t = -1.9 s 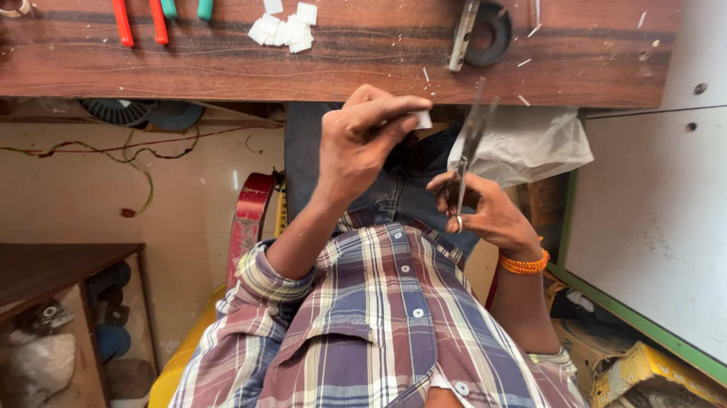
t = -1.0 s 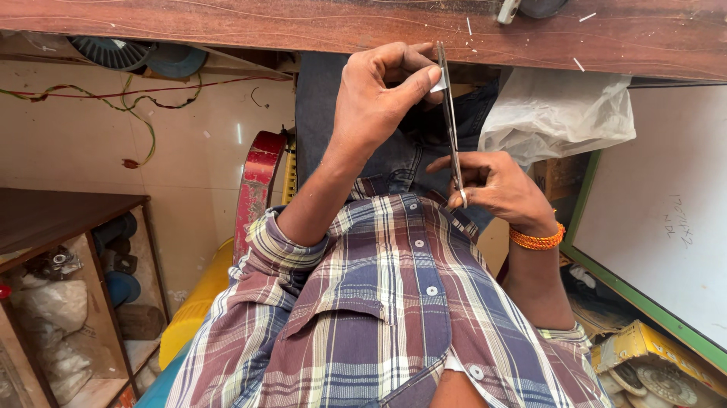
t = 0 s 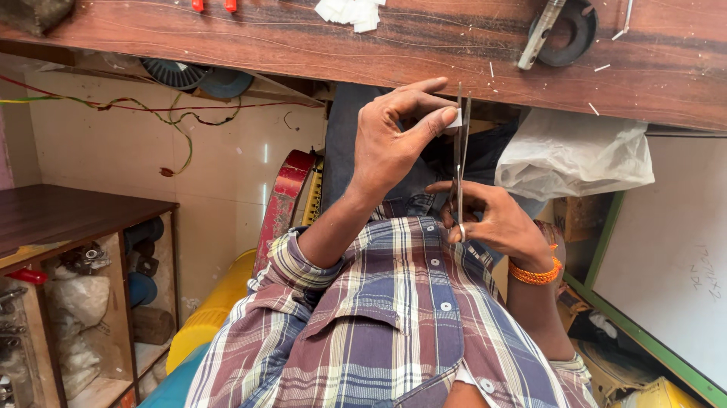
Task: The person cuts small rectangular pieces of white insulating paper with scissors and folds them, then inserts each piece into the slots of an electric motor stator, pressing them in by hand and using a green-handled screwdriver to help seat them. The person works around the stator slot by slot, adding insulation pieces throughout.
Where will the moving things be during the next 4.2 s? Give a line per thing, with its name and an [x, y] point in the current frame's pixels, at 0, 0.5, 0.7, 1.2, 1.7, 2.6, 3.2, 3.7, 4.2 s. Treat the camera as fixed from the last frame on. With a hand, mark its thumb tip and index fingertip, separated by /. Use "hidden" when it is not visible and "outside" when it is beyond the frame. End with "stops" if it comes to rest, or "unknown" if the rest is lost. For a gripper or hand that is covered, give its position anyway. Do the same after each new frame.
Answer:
metal scissors: [460, 161] [463, 158] [470, 160] [699, 74] [704, 67] stops
small white insulating paper piece: [454, 118] [456, 117] [461, 118] [436, 133] [459, 158] [473, 161] [482, 146] [463, 133] [450, 147]
left hand: [448, 115]/[450, 109] [453, 110]/[452, 106] [455, 108]/[456, 109] [427, 134]/[426, 130] [453, 157]/[450, 155] [465, 165]/[466, 156] [472, 145]/[480, 131] [459, 135]/[459, 127] [444, 147]/[442, 144]
right hand: [445, 244]/[430, 191] [451, 233]/[439, 198] [466, 224]/[455, 197] [676, 106]/[705, 74] [466, 162]/[468, 148] [475, 161]/[479, 152] [492, 147]/[492, 138] [472, 134]/[477, 127] [451, 152]/[458, 149]

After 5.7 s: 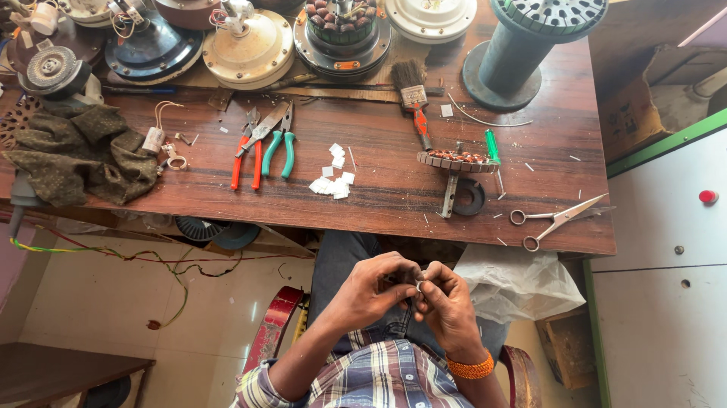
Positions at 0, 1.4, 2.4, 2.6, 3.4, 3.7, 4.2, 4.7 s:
small white insulating paper piece: [419, 286] [547, 240] [457, 191] [465, 174] [467, 183] [468, 186] [462, 188] [454, 191]
copper-wound motor stator with shaft: [458, 161] [465, 162] [440, 170] [442, 177] [448, 177] [447, 180] [447, 177] [447, 186]
left hand: [414, 290]/[419, 274] [458, 166]/[466, 144] [439, 175]/[432, 154] [440, 182]/[438, 164] [453, 185]/[446, 169] [456, 188]/[444, 170] [459, 187]/[448, 164] [446, 199]/[448, 180]
right hand: [427, 283]/[426, 282] [544, 240]/[553, 239] [458, 188]/[461, 187] [471, 175]/[476, 175] [474, 188]/[472, 180] [474, 187]/[476, 180] [468, 188]/[466, 180] [462, 193]/[467, 190]

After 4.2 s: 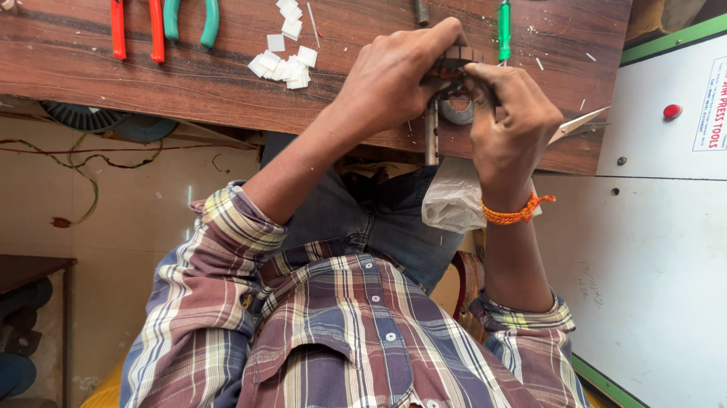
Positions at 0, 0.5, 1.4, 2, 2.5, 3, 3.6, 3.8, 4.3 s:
small white insulating paper piece: [463, 81] [454, 83] [450, 93] [448, 100] [433, 118] hidden hidden hidden hidden
copper-wound motor stator with shaft: [448, 62] [442, 76] [462, 74] [448, 90] [429, 107] [429, 122] [419, 113] stops
left hand: [458, 77]/[451, 41] [437, 93]/[442, 66] [452, 89]/[438, 76] [435, 109]/[443, 77] [428, 129]/[420, 86] [428, 136]/[416, 105] [422, 148]/[419, 108] [422, 148]/[413, 123] [419, 150]/[413, 113]
right hand: [472, 80]/[474, 70] [462, 88]/[471, 85] [474, 98]/[466, 79] [447, 107]/[482, 64] [427, 126]/[446, 85] [428, 134]/[442, 100] [426, 142]/[442, 111] [422, 144]/[436, 123] [436, 146]/[455, 116]

